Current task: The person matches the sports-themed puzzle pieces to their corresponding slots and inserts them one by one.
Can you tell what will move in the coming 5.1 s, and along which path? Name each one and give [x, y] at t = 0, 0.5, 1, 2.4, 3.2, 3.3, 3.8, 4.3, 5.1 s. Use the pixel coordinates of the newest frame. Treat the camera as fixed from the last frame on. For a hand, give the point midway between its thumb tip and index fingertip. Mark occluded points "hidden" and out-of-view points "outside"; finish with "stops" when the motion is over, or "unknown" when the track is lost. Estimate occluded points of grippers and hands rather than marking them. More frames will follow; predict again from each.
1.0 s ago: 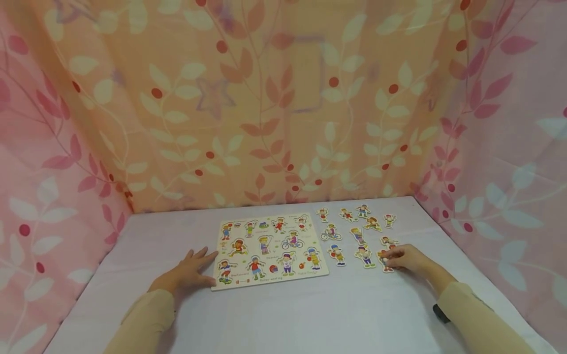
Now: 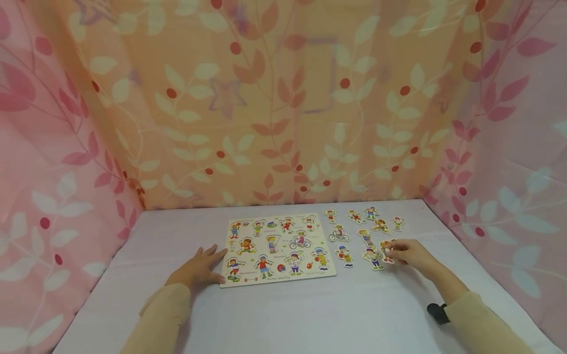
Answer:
puzzle piece of child in orange top and blue trousers: [386, 252] [370, 246] [354, 238] [326, 233] [307, 235] [304, 236] [294, 237] [284, 237] [267, 235]
right hand: [385, 253] [366, 243] [350, 237] [323, 231] [305, 232] [303, 232] [292, 234] [280, 237] [264, 236]

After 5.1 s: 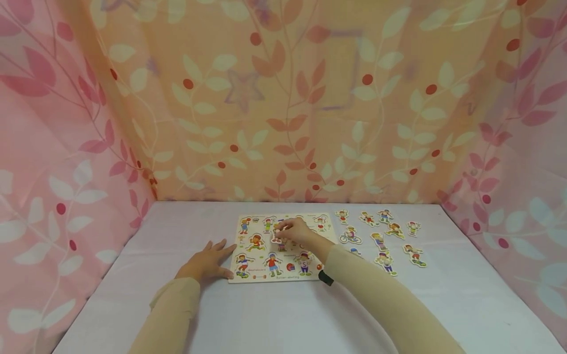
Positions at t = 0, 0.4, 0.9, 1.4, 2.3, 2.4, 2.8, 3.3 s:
puzzle piece of child in orange top and blue trousers: [277, 233] [270, 235] [263, 233] [256, 229] [245, 225] stops
right hand: [274, 234] [266, 234] [259, 232] [252, 228] [242, 226] stops

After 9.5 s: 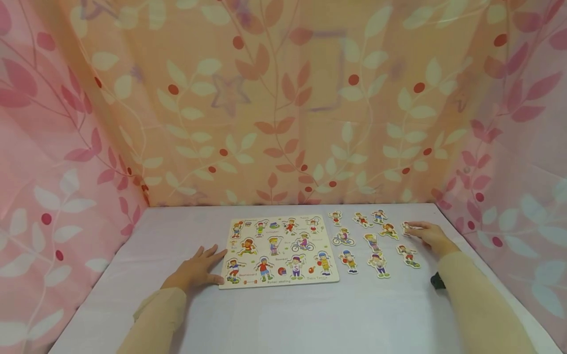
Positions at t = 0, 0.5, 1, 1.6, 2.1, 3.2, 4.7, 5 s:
puzzle piece of child in green top: [408, 229] [408, 229] [408, 228] [411, 229] [412, 233] [390, 233] [336, 227] [329, 227]
right hand: [410, 228] [408, 230] [406, 231] [409, 232] [412, 234] [389, 232] [336, 226] [329, 226]

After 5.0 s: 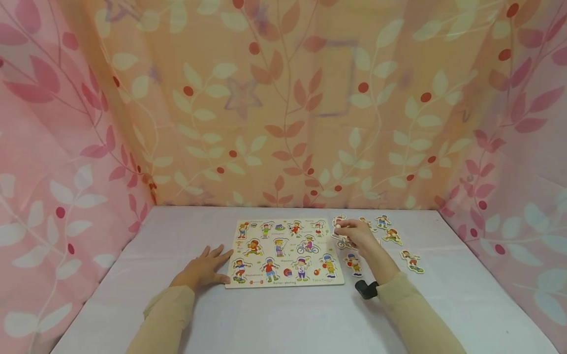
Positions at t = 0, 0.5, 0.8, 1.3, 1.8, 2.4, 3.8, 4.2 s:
puzzle piece of child in green top: [338, 229] [325, 228] [320, 227] [310, 229] [295, 229] [282, 228] [266, 229] hidden
right hand: [335, 228] [323, 228] [317, 227] [306, 230] [292, 230] [278, 228] [263, 229] unknown

